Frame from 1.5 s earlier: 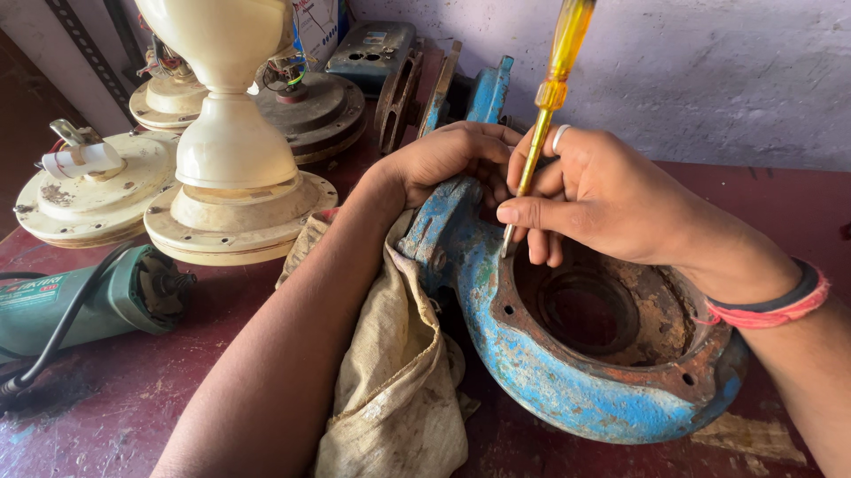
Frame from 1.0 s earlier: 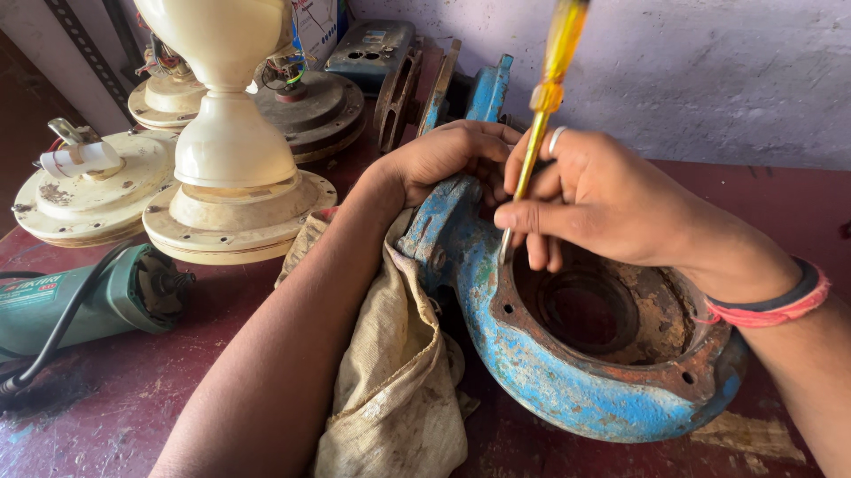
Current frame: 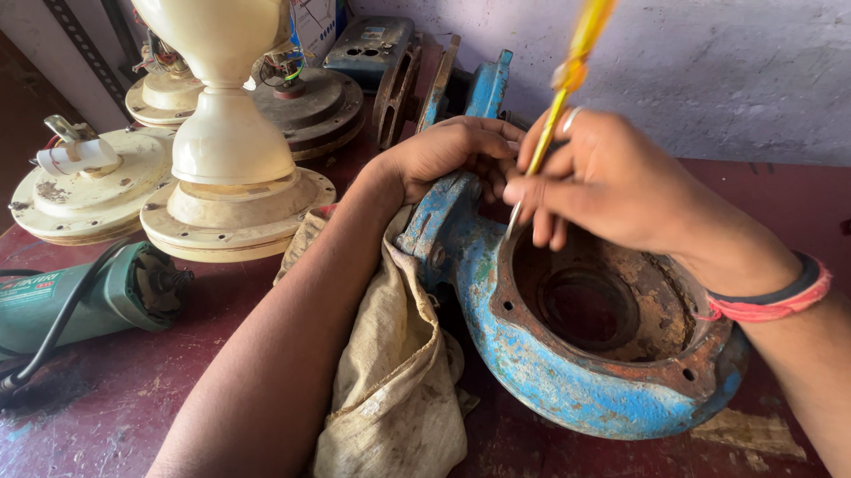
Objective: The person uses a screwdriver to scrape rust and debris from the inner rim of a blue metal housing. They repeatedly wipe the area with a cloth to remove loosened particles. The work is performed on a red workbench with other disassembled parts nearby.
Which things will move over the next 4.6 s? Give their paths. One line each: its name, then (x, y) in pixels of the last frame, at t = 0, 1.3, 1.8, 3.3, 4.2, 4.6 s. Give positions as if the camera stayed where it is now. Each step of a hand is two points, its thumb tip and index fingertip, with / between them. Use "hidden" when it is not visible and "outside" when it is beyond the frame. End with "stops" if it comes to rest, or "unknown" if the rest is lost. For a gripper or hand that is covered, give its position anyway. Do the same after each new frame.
yellow-handled screwdriver: (569, 77) (582, 71) (583, 81) (592, 80) (579, 218) (582, 223)
rusty blue pump housing: (585, 312) (604, 316) (604, 316) (599, 313) (599, 315) (593, 335)
blue impeller and rotor assembly: (468, 93) (468, 93) (468, 93) (468, 93) (468, 93) (462, 130)
left hand: (511, 152)/(534, 150) (487, 193)/(491, 173) (545, 92)/(529, 81) (511, 177)/(490, 181) (449, 241)/(416, 209) (440, 97)/(410, 94)
right hand: (512, 189)/(521, 171) (530, 188)/(545, 165) (533, 199)/(549, 182) (526, 199)/(541, 177) (545, 249)/(587, 197) (551, 264)/(593, 203)

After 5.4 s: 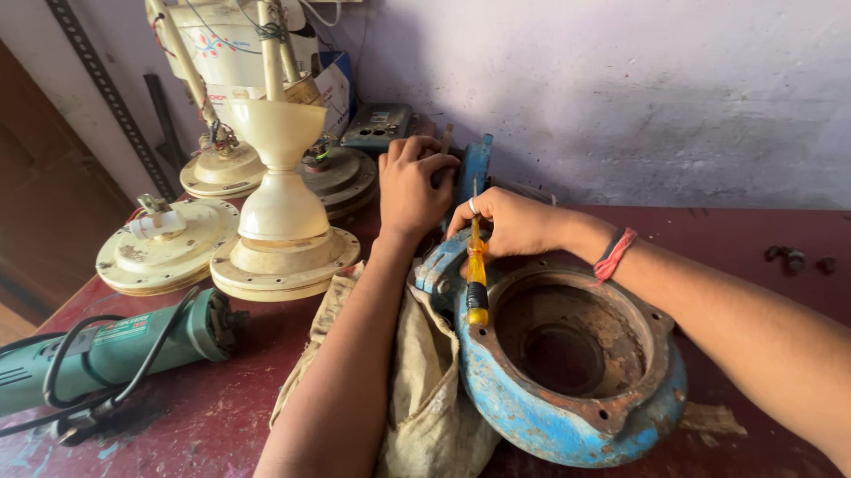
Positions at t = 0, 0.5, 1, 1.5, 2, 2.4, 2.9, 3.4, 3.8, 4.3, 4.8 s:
yellow-handled screwdriver: (476, 250) (525, 262) (563, 244) (690, 158) (716, 216) (706, 240) (697, 222) (704, 233) (705, 230) (699, 232) (696, 244)
rusty blue pump housing: (561, 345) (601, 390) (569, 367) (557, 351) stops
left hand: (450, 173)/(454, 162) (441, 169)/(451, 156) (445, 180)/(454, 160) (532, 221)/(542, 214) (558, 224)/(550, 219) (559, 223)/(550, 220) (558, 224)/(550, 220) (559, 223)/(549, 219) (558, 222)/(550, 219) (561, 219)/(564, 212) (566, 225)/(578, 210)
right hand: (467, 272)/(454, 245) (507, 279)/(503, 252) (560, 250)/(559, 224) (647, 156)/(609, 176) (625, 264)/(613, 254) (627, 281)/(617, 276) (615, 279)/(615, 273) (607, 271)/(607, 266) (602, 273)/(607, 267) (602, 272)/(609, 266) (587, 266)/(606, 266)

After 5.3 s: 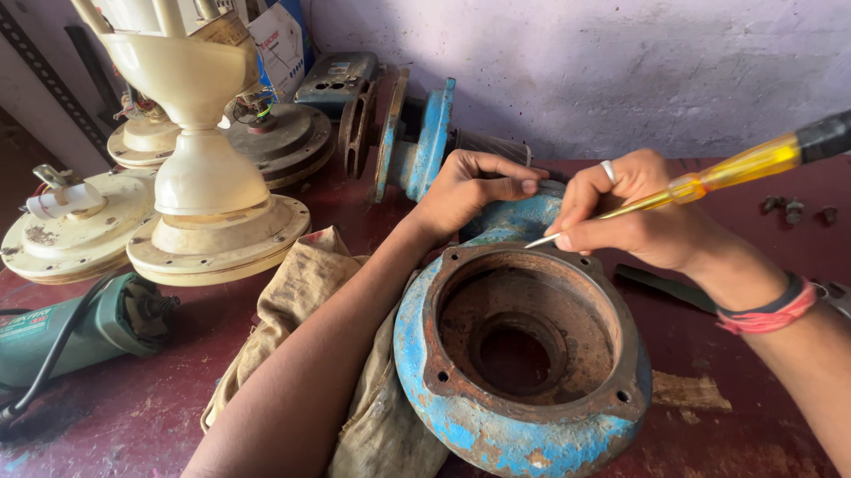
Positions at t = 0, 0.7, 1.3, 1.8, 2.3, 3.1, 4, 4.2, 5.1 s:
yellow-handled screwdriver: (687, 189) (679, 196) (694, 181) (677, 188) (671, 198) (667, 193) (674, 185) (662, 194) (668, 194)
right hand: (559, 243)/(568, 239) (556, 238)/(569, 239) (574, 243)/(572, 235) (560, 250)/(559, 245) (554, 242)/(553, 237) (554, 237)/(552, 228) (551, 238)/(548, 233) (548, 239)/(545, 232) (541, 244)/(538, 237)

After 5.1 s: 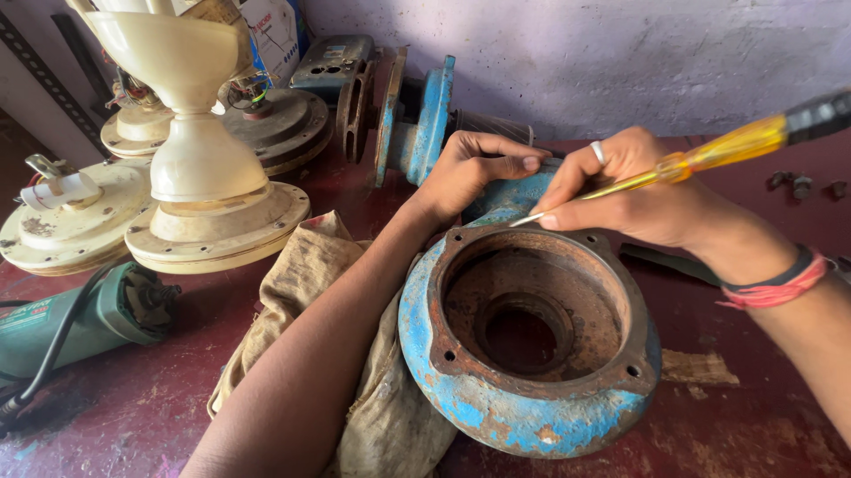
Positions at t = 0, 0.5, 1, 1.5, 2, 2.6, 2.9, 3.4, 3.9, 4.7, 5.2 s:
yellow-handled screwdriver: (674, 167) (654, 179) (656, 183) (661, 174) (657, 173) (643, 150) (645, 150) (641, 152) (643, 156) (642, 151) (653, 148)
right hand: (544, 222)/(540, 215) (536, 223)/(533, 215) (539, 222)/(534, 211) (539, 221)/(534, 211) (534, 217)/(529, 210) (533, 215)/(535, 208) (533, 216)/(533, 209) (533, 216)/(533, 210) stops

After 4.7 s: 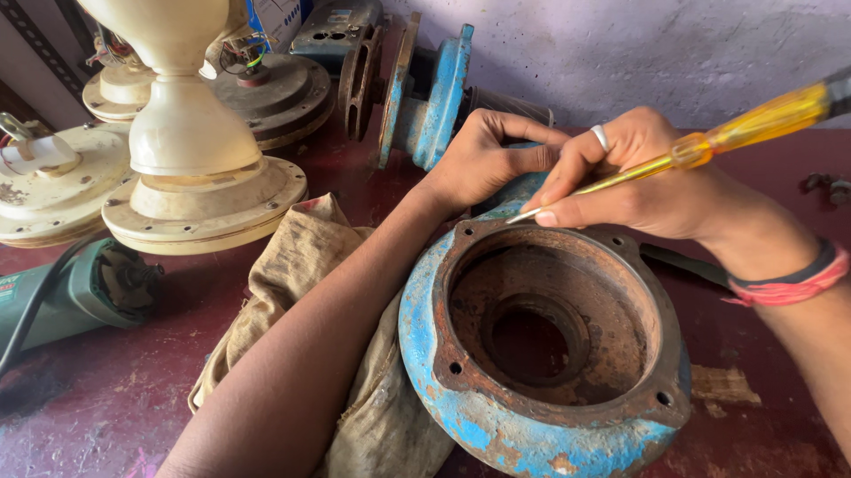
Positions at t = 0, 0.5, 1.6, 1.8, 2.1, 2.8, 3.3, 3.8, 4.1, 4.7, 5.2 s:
yellow-handled screwdriver: (691, 150) (705, 146) (686, 157) (686, 153) (678, 159) (694, 148) (679, 158) (676, 162) (676, 163) (687, 146) (677, 155)

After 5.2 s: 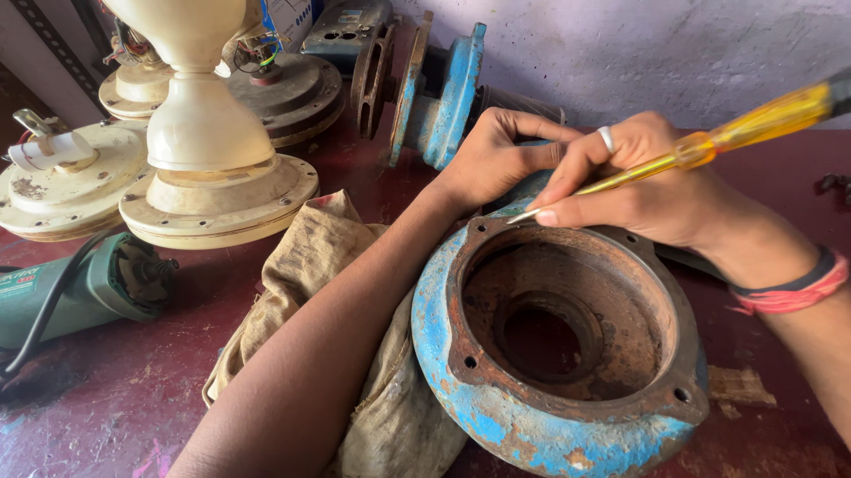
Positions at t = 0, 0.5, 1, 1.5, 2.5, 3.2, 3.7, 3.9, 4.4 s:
yellow-handled screwdriver: (694, 150) (704, 134) (686, 140) (678, 144) (738, 139) (830, 267) (783, 271) (771, 260) outside
dirty beige cloth: (388, 369) (388, 369) (388, 369) (388, 369) (388, 369) (388, 369) (344, 381) (384, 346) (414, 369)
left hand: (568, 156)/(584, 141) (569, 156)/(582, 144) (567, 155)/(583, 143) (568, 156)/(583, 145) (571, 154)/(586, 142) (572, 157)/(580, 141) (348, 246)/(357, 225) (381, 89)/(385, 74) (578, 166)/(581, 145)
right hand: (552, 215)/(550, 206) (555, 209)/(554, 204) (545, 212)/(547, 205) (543, 211)/(549, 208) (564, 191)/(566, 182) (689, 195)/(657, 208) (646, 203)/(620, 224) (632, 209)/(606, 217) (736, 175)/(689, 211)

